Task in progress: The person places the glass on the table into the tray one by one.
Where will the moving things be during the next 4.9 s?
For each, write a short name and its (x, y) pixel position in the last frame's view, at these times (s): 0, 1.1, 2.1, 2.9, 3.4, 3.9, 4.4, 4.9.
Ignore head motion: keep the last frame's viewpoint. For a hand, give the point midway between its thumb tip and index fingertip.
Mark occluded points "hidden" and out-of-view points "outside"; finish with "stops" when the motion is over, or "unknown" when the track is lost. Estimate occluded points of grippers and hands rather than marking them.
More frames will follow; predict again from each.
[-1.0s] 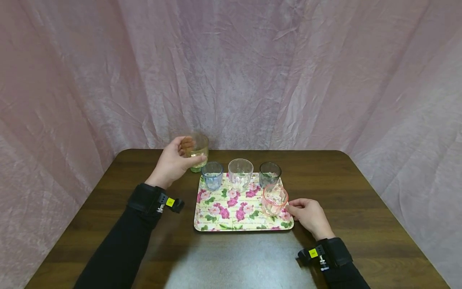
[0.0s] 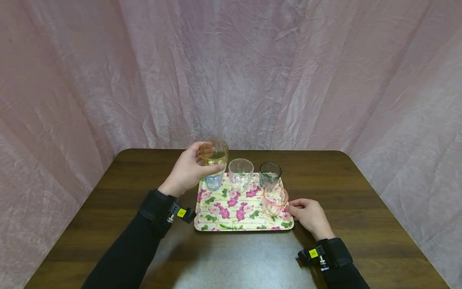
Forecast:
yellow glass: (214, 157) (234, 177) (244, 196) (243, 201) stops
left hand: (216, 155) (235, 174) (245, 195) (244, 199) (244, 201) (243, 199) (240, 195) (236, 188)

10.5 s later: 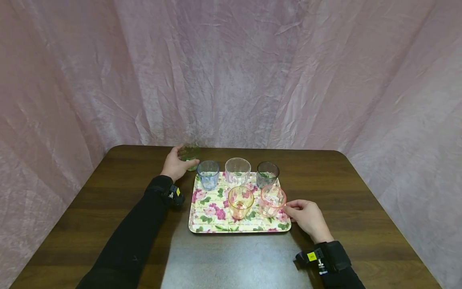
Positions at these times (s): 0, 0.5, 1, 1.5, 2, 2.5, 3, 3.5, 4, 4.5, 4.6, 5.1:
green glass: (190, 157) (187, 155) (186, 153) (186, 151) (185, 148) (185, 145) (190, 145) (195, 146) (200, 149) (204, 153) (206, 154) (209, 162)
left hand: (188, 152) (186, 150) (185, 148) (184, 146) (182, 142) (185, 140) (188, 139) (193, 140) (199, 143) (204, 149) (205, 150) (209, 157)

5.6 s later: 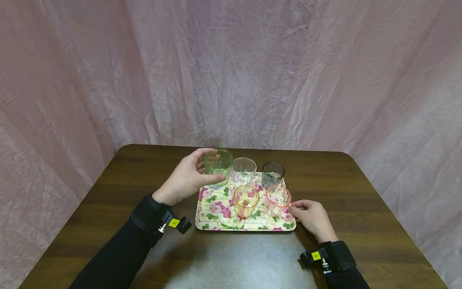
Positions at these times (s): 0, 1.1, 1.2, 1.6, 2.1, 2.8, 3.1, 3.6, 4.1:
green glass: (218, 169) (218, 179) (217, 180) (216, 185) (214, 190) (213, 194) (213, 196) stops
left hand: (219, 164) (217, 175) (217, 176) (215, 181) (213, 185) (212, 191) (213, 192) (212, 195) (213, 197)

